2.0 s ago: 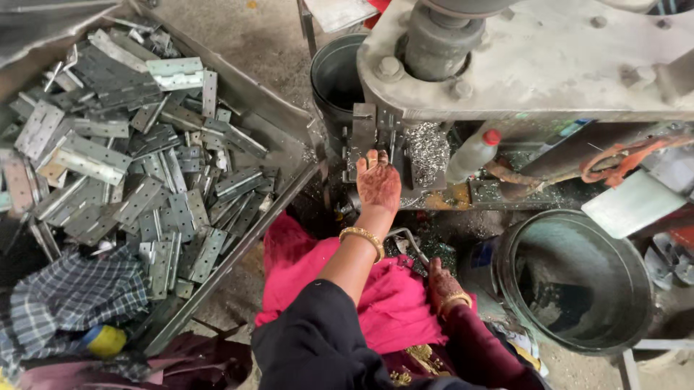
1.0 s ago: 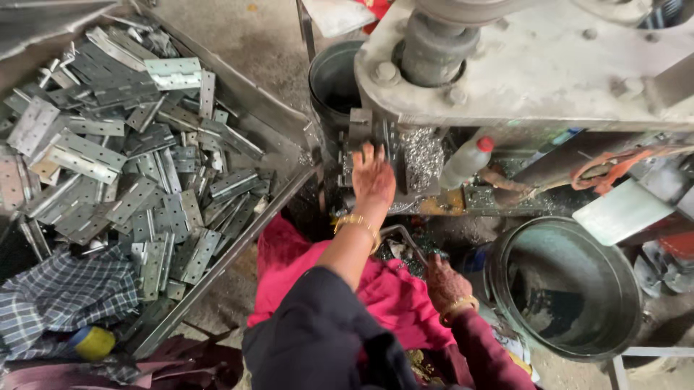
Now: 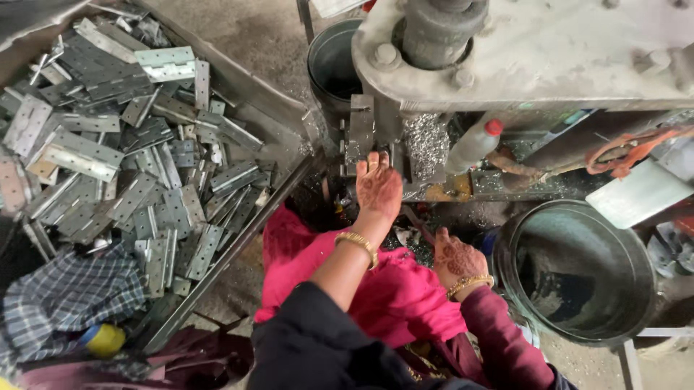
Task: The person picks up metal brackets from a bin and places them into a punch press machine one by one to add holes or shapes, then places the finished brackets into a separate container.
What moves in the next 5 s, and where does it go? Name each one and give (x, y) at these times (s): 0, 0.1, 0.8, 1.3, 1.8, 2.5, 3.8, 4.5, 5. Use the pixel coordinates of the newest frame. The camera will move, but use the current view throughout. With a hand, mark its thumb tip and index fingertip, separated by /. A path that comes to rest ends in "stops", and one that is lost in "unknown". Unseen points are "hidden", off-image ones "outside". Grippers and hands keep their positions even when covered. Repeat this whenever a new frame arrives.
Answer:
steel hinge bracket: (384, 152) (383, 144) (382, 132) (377, 131) hidden hidden hidden hidden hidden
steel hinge bracket: hidden hidden hidden hidden hidden (284, 161) (383, 146) (385, 133) (385, 122)
left hand: (391, 181)/(387, 181) (393, 170)/(388, 171) (389, 164)/(387, 165) (381, 164)/(377, 154) (339, 159)/(327, 150) (275, 165)/(266, 159) (386, 179)/(384, 175) (387, 159)/(384, 147) (386, 147)/(380, 129)
right hand: (444, 250)/(445, 239) (442, 258)/(445, 243) (442, 265)/(446, 253) (442, 264)/(446, 253) (446, 263)/(452, 252) (440, 247)/(449, 237) (437, 269)/(441, 258) (443, 271)/(447, 255) (437, 259)/(443, 243)

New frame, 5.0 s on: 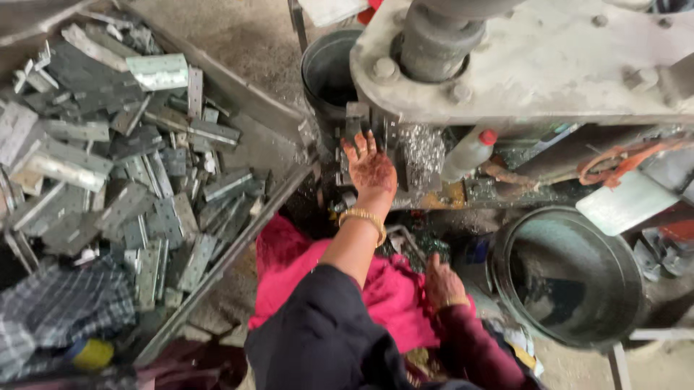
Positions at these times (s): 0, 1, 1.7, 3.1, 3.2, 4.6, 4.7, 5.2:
steel hinge bracket: (378, 132) (398, 157) (377, 152) (375, 145) (376, 139) hidden hidden hidden
steel hinge bracket: (228, 185) (228, 185) (228, 185) (228, 185) (228, 185) (373, 207) (391, 196) (377, 167)
left hand: (380, 157)/(374, 139) (405, 184)/(407, 173) (385, 185)/(381, 180) (379, 178)/(374, 172) (379, 181)/(374, 180) (371, 209)/(375, 197) (393, 204)/(395, 195) (388, 201)/(381, 194)
right hand: (431, 268)/(437, 252) (433, 263)/(437, 250) (435, 269)/(438, 256) (431, 274)/(438, 260) (432, 273)/(439, 260) (400, 227)/(409, 195) (424, 228)/(431, 199) (440, 251)/(444, 237)

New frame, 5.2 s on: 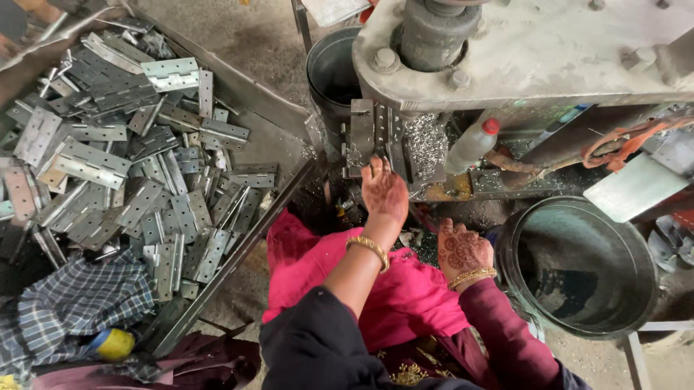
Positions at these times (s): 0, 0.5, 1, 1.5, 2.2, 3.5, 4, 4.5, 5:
bent metal press lever: (424, 218) (424, 228) (424, 227) (420, 232) (418, 228) (424, 228) (418, 236) (414, 241) (417, 225)
steel hinge bracket: (384, 155) (386, 151) (384, 136) (385, 127) (381, 152) (384, 139) (380, 131) (376, 128) hidden
left hand: (396, 189)/(388, 183) (393, 179)/(391, 170) (391, 170)/(389, 163) (392, 163)/(387, 150) (383, 181)/(385, 168) (390, 171)/(388, 168) (387, 169)/(382, 157) (385, 158)/(379, 149) (242, 203)/(241, 200)
right hand: (448, 238)/(451, 224) (445, 257)/(449, 246) (446, 258)/(452, 248) (438, 261)/(444, 254) (441, 255)/(446, 243) (450, 265)/(454, 257) (444, 264)/(448, 249) (437, 264)/(440, 258) (442, 254)/(448, 241)

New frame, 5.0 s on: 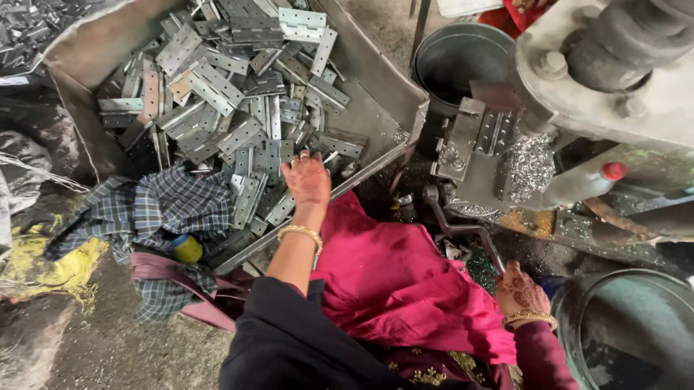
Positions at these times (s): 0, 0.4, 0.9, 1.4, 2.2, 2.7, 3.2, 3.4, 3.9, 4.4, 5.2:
bent metal press lever: (485, 238) (505, 261) (492, 243) (477, 239) (473, 248) (476, 247) (488, 245) (491, 241) (492, 238) (483, 244) (480, 243)
steel hinge bracket: (309, 165) (448, 192) (485, 167) (477, 144) (476, 136) (476, 137) (475, 162) (491, 192) (476, 161) (477, 144) (480, 136)
left hand: (317, 164)/(317, 161) (433, 197)/(438, 177) (488, 200)/(488, 185) (477, 188)/(472, 182) (472, 174)/(468, 167) (474, 165)/(473, 154) (472, 201)/(472, 181) (488, 199)/(495, 191) (473, 193)/(470, 181) (469, 184)/(467, 180) (470, 173)/(470, 157)
right hand: (500, 275)/(510, 264) (455, 221)/(454, 205) (511, 270)/(514, 269) (496, 277)/(504, 266) (490, 289)/(494, 282) (490, 287)/(497, 281) (499, 276)/(509, 266) (503, 268)/(510, 261) (512, 265)/(517, 260) (498, 286)/(506, 278) (493, 279)/(500, 270)

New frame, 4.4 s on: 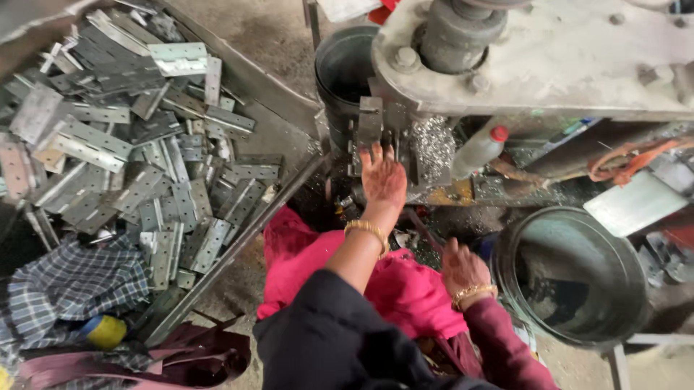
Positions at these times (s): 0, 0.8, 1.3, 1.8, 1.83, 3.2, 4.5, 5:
bent metal press lever: (425, 230) (422, 230) (419, 243) (424, 232) stops
steel hinge bracket: (244, 200) (244, 200) (244, 200) (240, 206) (240, 205) (398, 148) (398, 129) (400, 154)
left hand: (392, 180)/(390, 176) (390, 170)/(387, 154) (393, 164)/(389, 161) (251, 194)/(243, 191) (248, 193)/(238, 188) (399, 180)/(395, 169) (399, 158)/(397, 146) (396, 181)/(394, 163)

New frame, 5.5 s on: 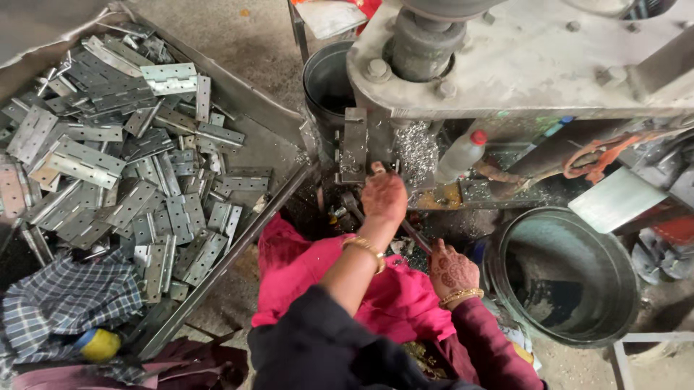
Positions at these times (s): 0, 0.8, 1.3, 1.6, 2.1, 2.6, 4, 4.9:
steel hinge bracket: (383, 167) (374, 149) (376, 140) (372, 138) hidden hidden hidden hidden
steel hinge bracket: (245, 180) (245, 180) (245, 180) (245, 180) (245, 180) (254, 171) (371, 148) (371, 131)
left hand: (392, 179)/(391, 183) (383, 178)/(379, 170) (383, 174)/(378, 159) (379, 173)/(375, 166) (283, 178)/(280, 170) (247, 177)/(249, 174) (379, 179)/(378, 176) (374, 164)/(370, 153)
right hand: (431, 255)/(438, 243) (440, 269)/(443, 262) (431, 269)/(435, 262) (437, 268)/(441, 259) (434, 274)/(439, 265) (427, 273)/(432, 265) (440, 272)/(445, 259) (435, 270)/(440, 257)

